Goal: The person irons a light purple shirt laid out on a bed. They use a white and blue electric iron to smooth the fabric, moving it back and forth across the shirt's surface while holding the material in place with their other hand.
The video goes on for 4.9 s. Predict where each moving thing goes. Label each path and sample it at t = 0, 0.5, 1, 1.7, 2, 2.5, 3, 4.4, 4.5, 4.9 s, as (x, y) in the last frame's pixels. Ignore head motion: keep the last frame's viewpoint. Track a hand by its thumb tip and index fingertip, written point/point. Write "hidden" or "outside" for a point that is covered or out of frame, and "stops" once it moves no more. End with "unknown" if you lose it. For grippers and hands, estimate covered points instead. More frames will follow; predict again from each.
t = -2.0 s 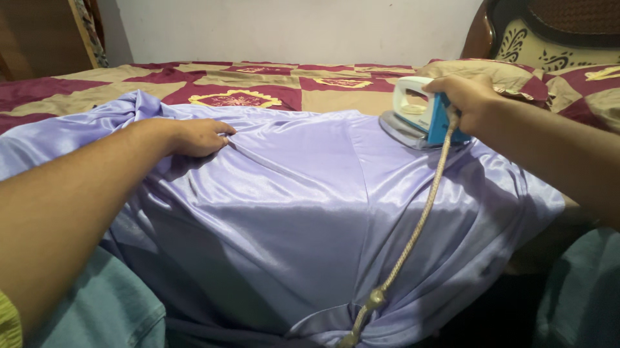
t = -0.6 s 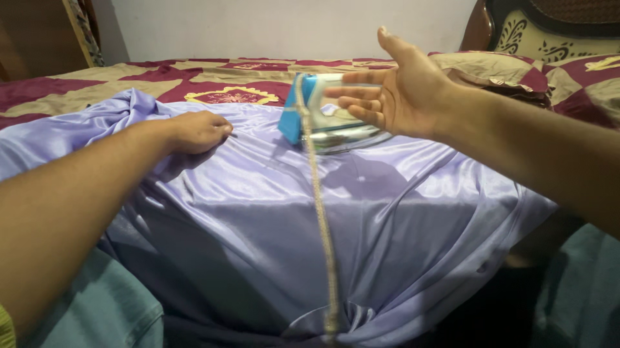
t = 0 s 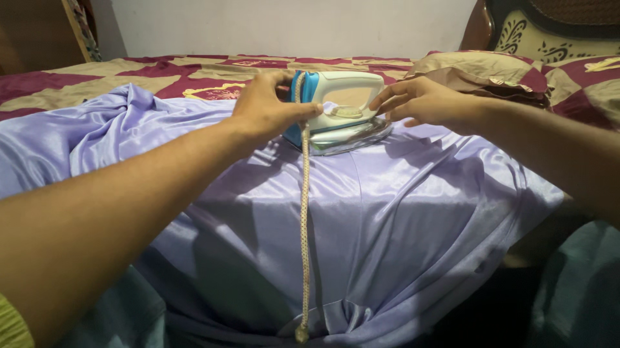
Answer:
white and blue electric iron: (336, 113) (200, 99) (311, 116) (167, 103) (195, 107) (321, 129) (173, 103) (180, 104) (183, 103) (292, 121)
left hand: (317, 109)/(301, 86) (193, 96)/(163, 93) (292, 115)/(289, 111) (167, 98)/(122, 87) (196, 103)/(169, 100) (278, 123)/(278, 108) (164, 97)/(138, 88) (163, 100)/(133, 79) (168, 97)/(138, 77) (243, 109)/(252, 104)
right hand: (389, 118)/(375, 111) (396, 130)/(404, 126) stops

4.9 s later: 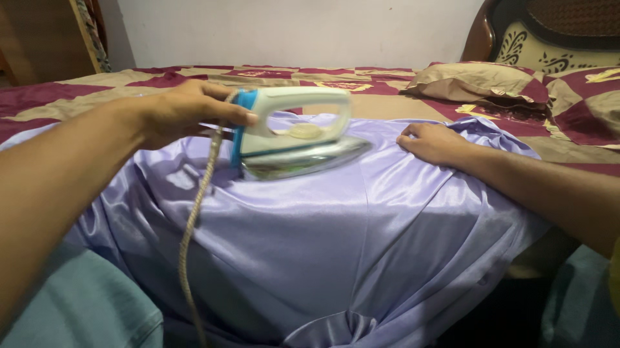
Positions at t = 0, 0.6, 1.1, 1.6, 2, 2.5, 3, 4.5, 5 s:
white and blue electric iron: (296, 133) (251, 130) (202, 118) (322, 143) (280, 139) (208, 118) (342, 154) (362, 164) (212, 124)
left hand: (249, 122)/(258, 116) (206, 118)/(201, 105) (191, 111)/(154, 94) (265, 126)/(278, 118) (222, 117)/(231, 112) (195, 112)/(159, 92) (280, 131)/(291, 128) (296, 134)/(307, 134) (165, 108)/(157, 102)

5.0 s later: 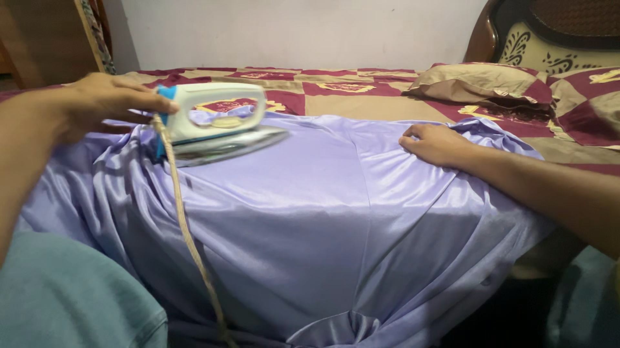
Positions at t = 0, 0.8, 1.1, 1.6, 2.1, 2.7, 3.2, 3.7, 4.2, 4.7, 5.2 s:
white and blue electric iron: (216, 126) (329, 145) (284, 134) (214, 118) (352, 152) (210, 120) (274, 125) (354, 150) (202, 116) (295, 131) (356, 171)
left hand: (170, 111)/(162, 104) (274, 120)/(279, 123) (232, 116)/(234, 109) (203, 110)/(170, 95) (292, 125)/(303, 122) (187, 106)/(164, 97) (255, 114)/(237, 113) (294, 127)/(300, 118) (187, 108)/(156, 104) (256, 117)/(252, 106) (282, 138)/(298, 129)

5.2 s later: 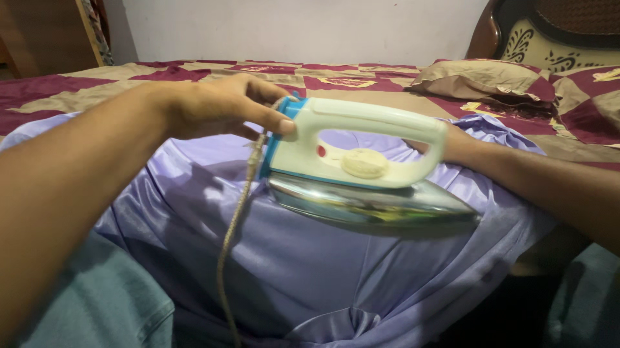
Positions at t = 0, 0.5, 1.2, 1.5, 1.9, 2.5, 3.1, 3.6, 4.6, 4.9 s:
white and blue electric iron: (359, 165) (214, 116) (262, 119) (292, 124) (296, 139) (223, 116) (222, 115) (229, 116) (202, 113) (194, 112)
left hand: (285, 131)/(301, 122) (176, 101)/(163, 99) (258, 104)/(229, 110) (268, 107)/(253, 105) (235, 110)/(245, 109) (188, 100)/(169, 95) (231, 103)/(193, 107) (234, 104)/(217, 108) (198, 100)/(177, 109) (194, 100)/(161, 103)

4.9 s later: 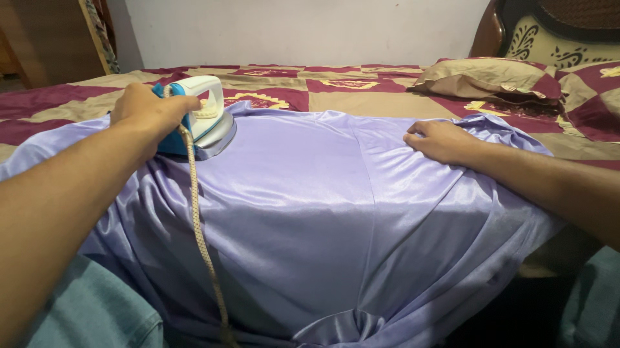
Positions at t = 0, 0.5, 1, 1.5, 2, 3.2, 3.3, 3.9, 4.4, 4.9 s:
white and blue electric iron: (198, 119) (280, 137) (298, 141) (209, 119) (248, 128) (197, 118) (197, 119) (310, 144) (282, 138) (175, 116)
left hand: (197, 107)/(165, 112) (251, 126)/(259, 130) (265, 128)/(271, 131) (208, 108)/(187, 112) (231, 117)/(229, 122) (193, 108)/(169, 112) (196, 110)/(172, 112) (258, 129)/(278, 129) (242, 122)/(244, 127) (169, 108)/(145, 101)

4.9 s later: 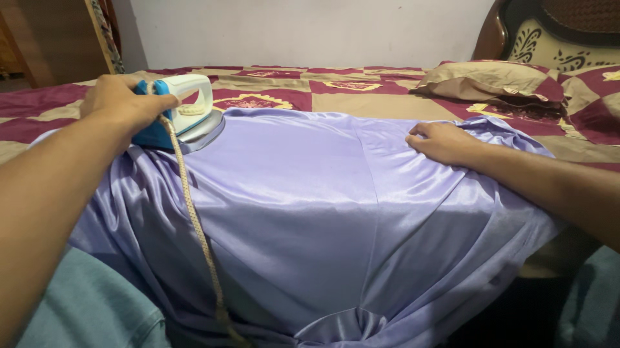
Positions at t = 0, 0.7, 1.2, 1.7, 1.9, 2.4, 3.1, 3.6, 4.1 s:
white and blue electric iron: (181, 115) (286, 133) (308, 139) (314, 137) (294, 133) (253, 126) (302, 124) (306, 128) (365, 114)
left hand: (176, 107)/(152, 99) (282, 102)/(283, 119) (300, 87)/(321, 90) (313, 160)/(324, 89) (312, 149)/(306, 86) (278, 88)/(248, 86) (306, 104)/(300, 77) (241, 116)/(233, 100) (234, 144)/(213, 140)
right hand: (408, 140)/(413, 138) (408, 140)/(412, 137) (407, 139)/(412, 137) (408, 139)/(412, 137) (407, 140)/(412, 137) (407, 140)/(411, 138) (339, 145)/(346, 107) (346, 147)/(353, 119) (380, 132)/(401, 119)

